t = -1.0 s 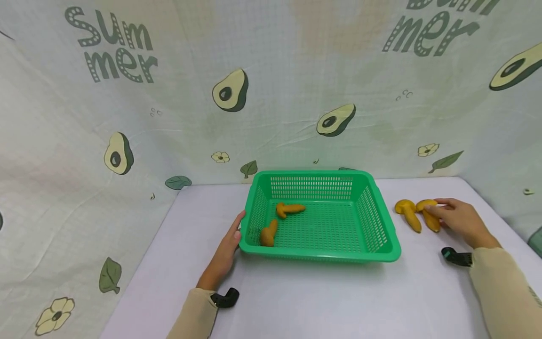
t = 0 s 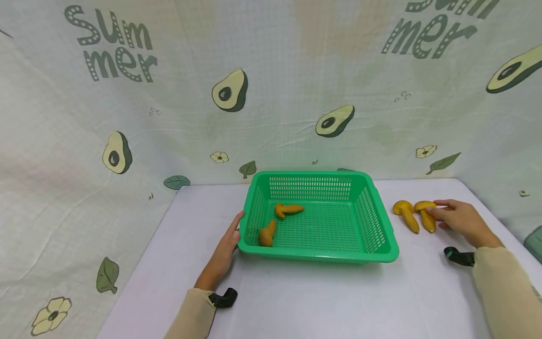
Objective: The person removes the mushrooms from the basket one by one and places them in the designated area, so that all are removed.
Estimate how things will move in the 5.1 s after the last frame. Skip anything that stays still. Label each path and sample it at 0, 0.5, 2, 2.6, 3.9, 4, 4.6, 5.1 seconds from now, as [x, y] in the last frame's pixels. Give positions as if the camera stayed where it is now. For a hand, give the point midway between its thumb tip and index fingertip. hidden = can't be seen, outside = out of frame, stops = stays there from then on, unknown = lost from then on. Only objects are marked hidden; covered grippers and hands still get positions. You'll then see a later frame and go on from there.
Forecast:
right hand: [440, 208] [441, 208] [407, 172] [373, 163] [317, 166] [314, 168] [298, 181] [290, 191]

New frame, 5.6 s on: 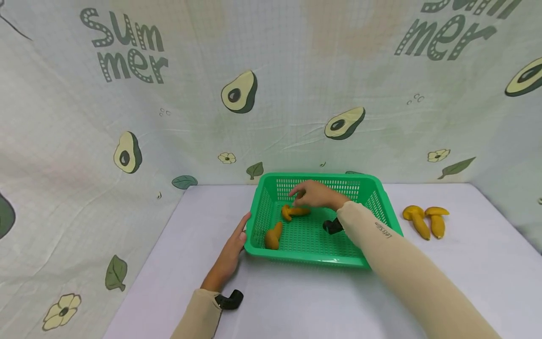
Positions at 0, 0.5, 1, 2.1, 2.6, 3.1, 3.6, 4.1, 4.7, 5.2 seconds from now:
yellow toy mushroom: [294, 212] [291, 213] [291, 211] [293, 199] [293, 191] [295, 189] [299, 186] [319, 182] [333, 179] [346, 176]
right hand: [293, 202] [290, 209] [290, 211] [292, 196] [293, 184] [296, 182] [300, 179] [321, 172] [338, 169] [352, 167]

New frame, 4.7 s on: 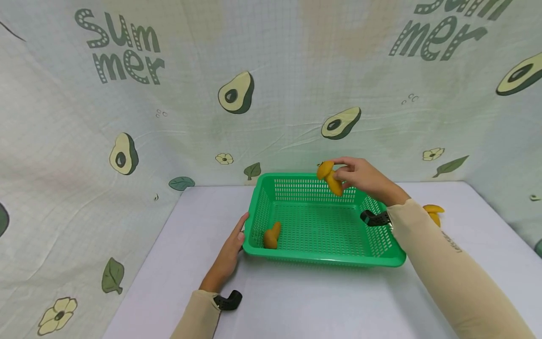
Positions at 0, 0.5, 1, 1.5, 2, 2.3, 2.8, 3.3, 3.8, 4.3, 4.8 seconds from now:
yellow toy mushroom: [330, 178] [342, 176] [359, 176] [380, 180] [396, 193] [404, 197] [413, 209] [418, 214] [422, 220] [425, 224] [430, 235]
right hand: [334, 169] [348, 166] [369, 166] [392, 172] [408, 184] [414, 189] [425, 202] [429, 208] [431, 215] [435, 219] [438, 230]

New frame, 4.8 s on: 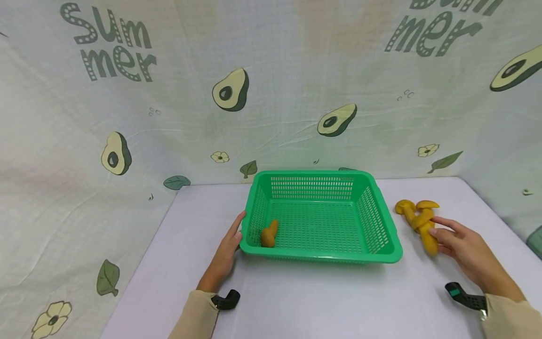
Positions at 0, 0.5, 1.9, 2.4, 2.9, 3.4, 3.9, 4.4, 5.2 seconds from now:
yellow toy mushroom: [426, 231] [434, 238] [435, 241] [433, 241] [432, 240] [433, 243] [428, 242] stops
right hand: [434, 226] [444, 231] [438, 236] [436, 238] [435, 237] [437, 235] [448, 231] [449, 225] [433, 220]

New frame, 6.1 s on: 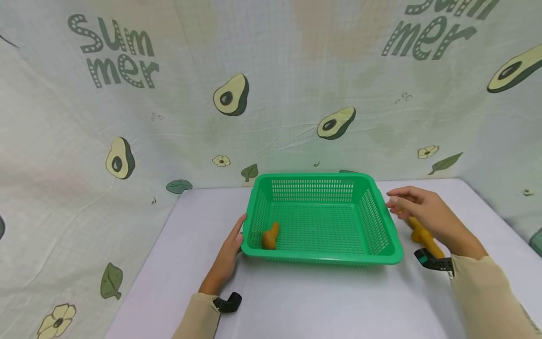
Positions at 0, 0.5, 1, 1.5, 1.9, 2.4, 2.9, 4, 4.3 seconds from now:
right hand: [396, 198] [363, 187] [339, 187] [319, 187] [303, 194] [290, 201] [276, 216] [269, 237] [270, 239]

